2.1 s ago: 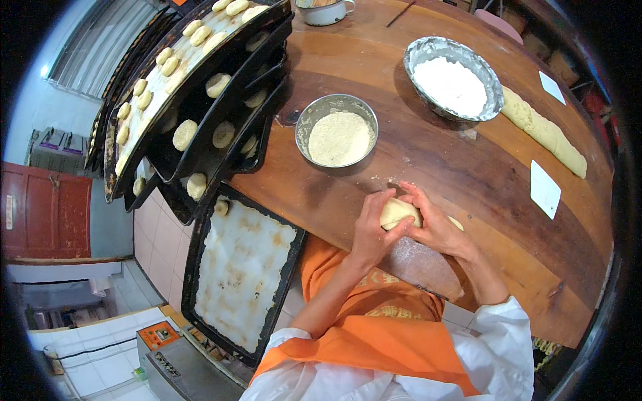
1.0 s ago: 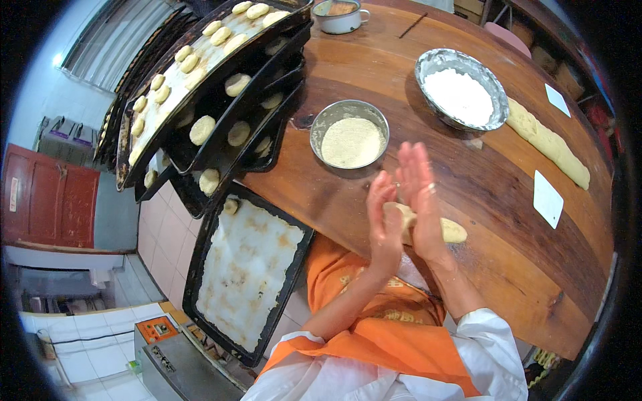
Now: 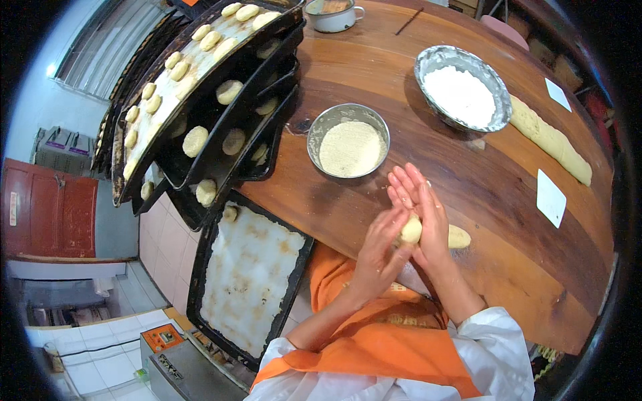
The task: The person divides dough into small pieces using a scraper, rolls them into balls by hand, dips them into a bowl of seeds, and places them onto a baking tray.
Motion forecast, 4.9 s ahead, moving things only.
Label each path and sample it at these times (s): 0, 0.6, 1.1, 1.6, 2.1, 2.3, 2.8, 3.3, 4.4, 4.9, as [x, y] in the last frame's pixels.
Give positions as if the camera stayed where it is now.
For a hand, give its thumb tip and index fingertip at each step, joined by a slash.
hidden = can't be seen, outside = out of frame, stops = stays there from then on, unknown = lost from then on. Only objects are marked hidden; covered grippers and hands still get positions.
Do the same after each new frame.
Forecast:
small dough ball: [410, 230] [392, 191] [375, 157] [367, 214] [296, 227] [266, 238] [269, 225] [254, 230] stops
short piece of dough: [451, 237] [451, 237] [451, 237] [451, 237] [451, 237] [451, 237] [451, 237] [425, 235] stops
left hand: [407, 244]/[402, 210] [353, 147]/[348, 134] [353, 157]/[365, 140] [350, 200]/[369, 194] [290, 227]/[292, 211] [268, 236]/[262, 226] [265, 223]/[258, 217] [356, 240]/[348, 223] [410, 249]/[416, 214] [404, 251]/[404, 209]
right hand: [428, 183]/[408, 167] [453, 178]/[439, 168] [470, 188]/[460, 184] [356, 250]/[372, 253] [356, 234]/[367, 231] [399, 195]/[405, 195] [438, 207]/[441, 208] [411, 252]/[410, 217] [446, 209]/[441, 153] [445, 216]/[428, 174]

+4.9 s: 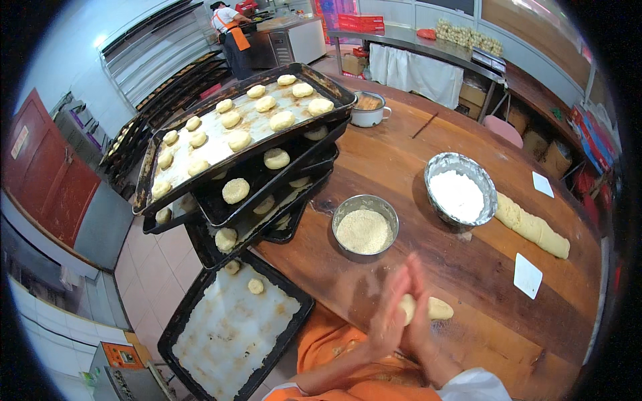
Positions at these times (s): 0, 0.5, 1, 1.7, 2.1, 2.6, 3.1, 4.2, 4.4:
small dough ball: [406, 309] [404, 306] [395, 290] [381, 268] [381, 288] [278, 306] stops
short piece of dough: [437, 309] [437, 309] [437, 309] [437, 309] [437, 309] [437, 309] [437, 309] [424, 304] [428, 305]
left hand: [401, 310]/[403, 278] [401, 314]/[403, 292] [379, 234]/[372, 222] [371, 248]/[384, 245] [366, 272]/[387, 274] [282, 309]/[271, 292] [282, 307]/[276, 298] [425, 305]/[424, 291] [420, 298]/[417, 291]
right hand: [433, 284]/[421, 254] [440, 277]/[420, 258] [453, 276]/[444, 271] [423, 293]/[425, 290] [372, 306]/[381, 312] [442, 275]/[444, 278] [441, 283]/[442, 285] [412, 315]/[420, 292] [414, 318]/[421, 293]

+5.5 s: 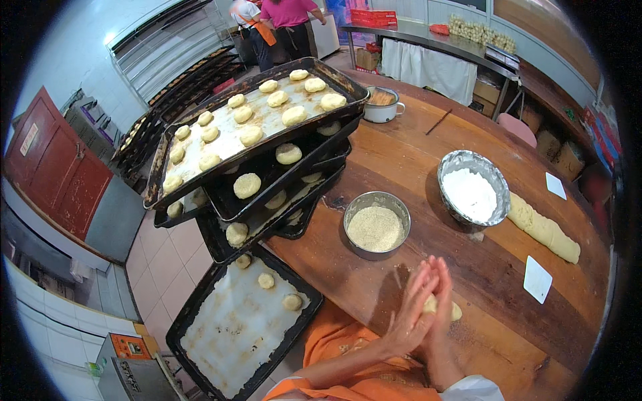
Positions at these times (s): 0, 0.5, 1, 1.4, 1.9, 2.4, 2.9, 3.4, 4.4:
small dough ball: [429, 305] [399, 261] [396, 252] [394, 245] [395, 287] [283, 287] [231, 282] [223, 286] [226, 281]
short piece of dough: [453, 312] [453, 312] [453, 312] [453, 312] [453, 312] [453, 312] [453, 312] [453, 312] [435, 319]
left hand: [432, 309]/[429, 272] [404, 275]/[399, 247] [386, 227]/[381, 211] [381, 237]/[395, 226] [387, 275]/[404, 275] [285, 288]/[279, 276] [230, 281]/[225, 274] [229, 285]/[221, 280] [425, 308]/[423, 302]
right hand: [450, 282]/[437, 263] [472, 287]/[460, 264] [460, 293]/[452, 288] [463, 288]/[457, 285] [386, 306]/[396, 311] [444, 255]/[444, 261] [451, 260]/[453, 268] [470, 276]/[473, 270] [425, 328]/[432, 309]

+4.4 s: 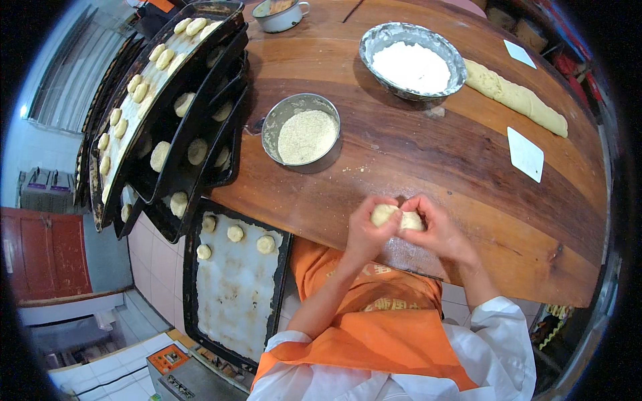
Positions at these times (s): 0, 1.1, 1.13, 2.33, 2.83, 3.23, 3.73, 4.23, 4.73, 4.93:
small dough ball: [384, 216] [380, 224] [374, 226] hidden [321, 136] [348, 187] [322, 206] [212, 270] [224, 259] [224, 260]
short piece of dough: [410, 221] [421, 197] stops
left hand: [394, 210]/[390, 203] [370, 228]/[364, 191] [366, 224]/[356, 186] [328, 130]/[314, 119] [311, 144]/[322, 121] [335, 172]/[355, 162] [306, 198]/[323, 180] [239, 257]/[233, 250] [233, 261]/[225, 256] [225, 266]/[216, 261]
right hand: [403, 234]/[404, 209] [404, 179]/[392, 131] [404, 180]/[391, 133] [430, 174]/[416, 164] [438, 175]/[428, 174] [356, 227]/[374, 230] [354, 229]/[357, 224] [409, 170]/[411, 177] [462, 158]/[464, 164] [446, 193]/[452, 173]

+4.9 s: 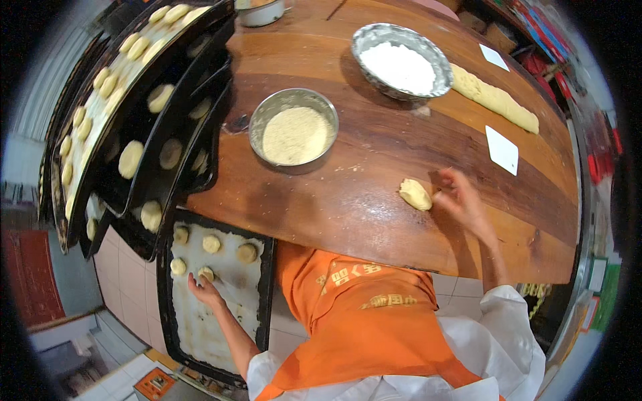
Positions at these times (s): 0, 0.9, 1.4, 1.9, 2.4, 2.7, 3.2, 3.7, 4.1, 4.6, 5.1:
short piece of dough: [415, 194] [378, 235] [394, 230] [379, 230] [362, 191] [308, 128] [324, 125] [345, 212] [311, 228] [250, 288] [243, 294]
left hand: [202, 277]/[192, 273] [378, 234]/[376, 196] [385, 241]/[383, 204] [363, 227]/[355, 181] [365, 208]/[346, 169] [313, 137]/[304, 115] [308, 129]/[314, 113] [318, 192]/[349, 191] [288, 219]/[303, 201] [255, 284]/[249, 277] [240, 290]/[230, 284]
right hand: [439, 192]/[444, 173] [391, 237]/[379, 192] [420, 179]/[398, 143] [400, 190]/[366, 173] [434, 170]/[390, 143] [428, 170]/[409, 159] [445, 169]/[430, 164] [345, 248]/[363, 248] [334, 245]/[347, 241] [369, 202]/[379, 201] [420, 208]/[425, 201]

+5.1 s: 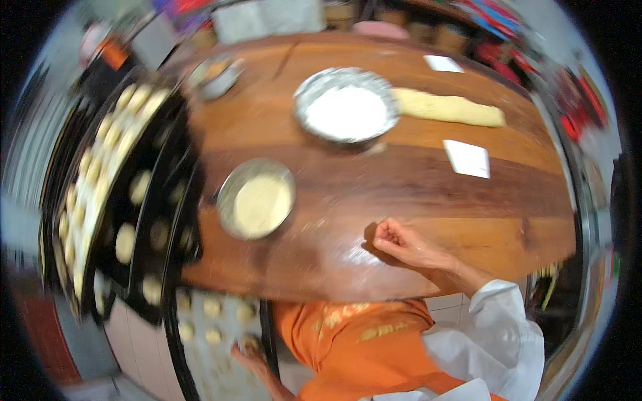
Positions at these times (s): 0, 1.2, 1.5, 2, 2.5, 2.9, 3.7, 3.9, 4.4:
white plastic dough scraper: [467, 158] [483, 111] [464, 109] [467, 109] [417, 76] [406, 85] [428, 69] [430, 82] [425, 90]
left hand: [246, 343]/[236, 338] [372, 185]/[370, 174] [376, 192]/[372, 178] [381, 187]/[377, 176] stops
right hand: [386, 240]/[390, 232] [483, 108]/[489, 101] [463, 101]/[468, 94] [465, 104]/[464, 90] [415, 77]/[410, 73] [401, 89]/[396, 87] [428, 71]/[426, 69] [429, 83]/[426, 80] [420, 94]/[418, 92]

